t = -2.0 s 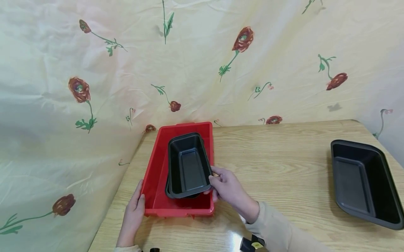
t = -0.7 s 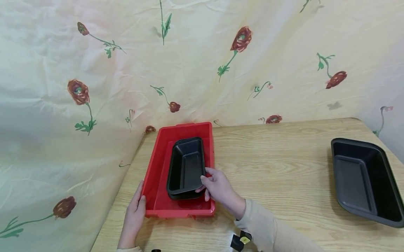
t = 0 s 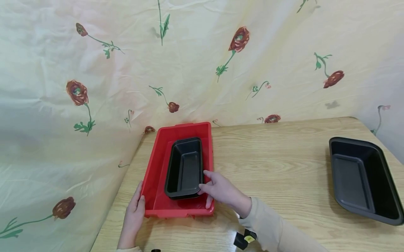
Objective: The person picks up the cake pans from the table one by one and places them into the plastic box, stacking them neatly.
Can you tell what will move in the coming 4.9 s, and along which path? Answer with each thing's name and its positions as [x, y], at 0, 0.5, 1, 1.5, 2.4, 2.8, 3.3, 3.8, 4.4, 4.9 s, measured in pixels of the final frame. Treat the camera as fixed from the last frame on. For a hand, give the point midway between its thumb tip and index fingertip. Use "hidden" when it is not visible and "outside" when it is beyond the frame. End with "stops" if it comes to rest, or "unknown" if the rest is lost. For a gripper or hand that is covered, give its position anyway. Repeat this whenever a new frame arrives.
right hand: [207, 178] [213, 177] [228, 174] [245, 173] [285, 169] [310, 169] [345, 173] [374, 181] outside outside

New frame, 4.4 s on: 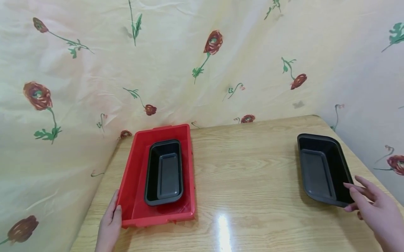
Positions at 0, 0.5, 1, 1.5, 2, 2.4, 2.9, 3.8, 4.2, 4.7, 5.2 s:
black rectangular cake pan: [325, 169] [325, 169] [325, 169] [327, 170] [327, 170] [326, 169] [321, 167] [306, 161] [296, 157] [285, 154] [276, 154]
right hand: [363, 179] [380, 184] [369, 192] [361, 192] [360, 189] [363, 187] [359, 185] [345, 178] [333, 173] [322, 170] [310, 166]

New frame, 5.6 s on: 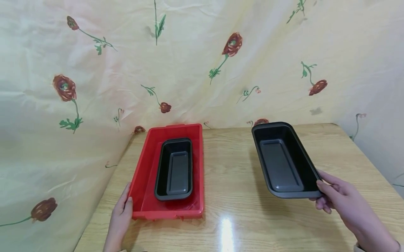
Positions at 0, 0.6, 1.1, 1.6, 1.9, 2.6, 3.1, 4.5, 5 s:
black rectangular cake pan: [286, 160] [274, 158] [263, 157] [252, 157] [246, 157] [232, 157] [224, 156] [199, 160] [192, 160]
right hand: [321, 175] [307, 171] [298, 169] [286, 167] [279, 165] [262, 163] [253, 163] [226, 163] [219, 164]

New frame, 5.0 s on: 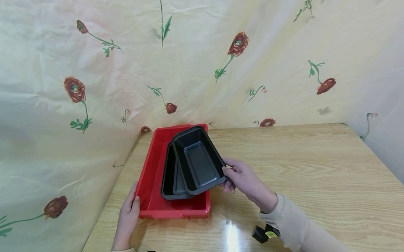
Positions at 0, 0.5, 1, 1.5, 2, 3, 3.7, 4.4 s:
black rectangular cake pan: [198, 160] [193, 160] [190, 160] [186, 162] [183, 164] [182, 166] stops
right hand: [225, 164] [218, 164] [214, 164] [207, 165] [204, 167] [199, 174] [206, 180] [219, 182]

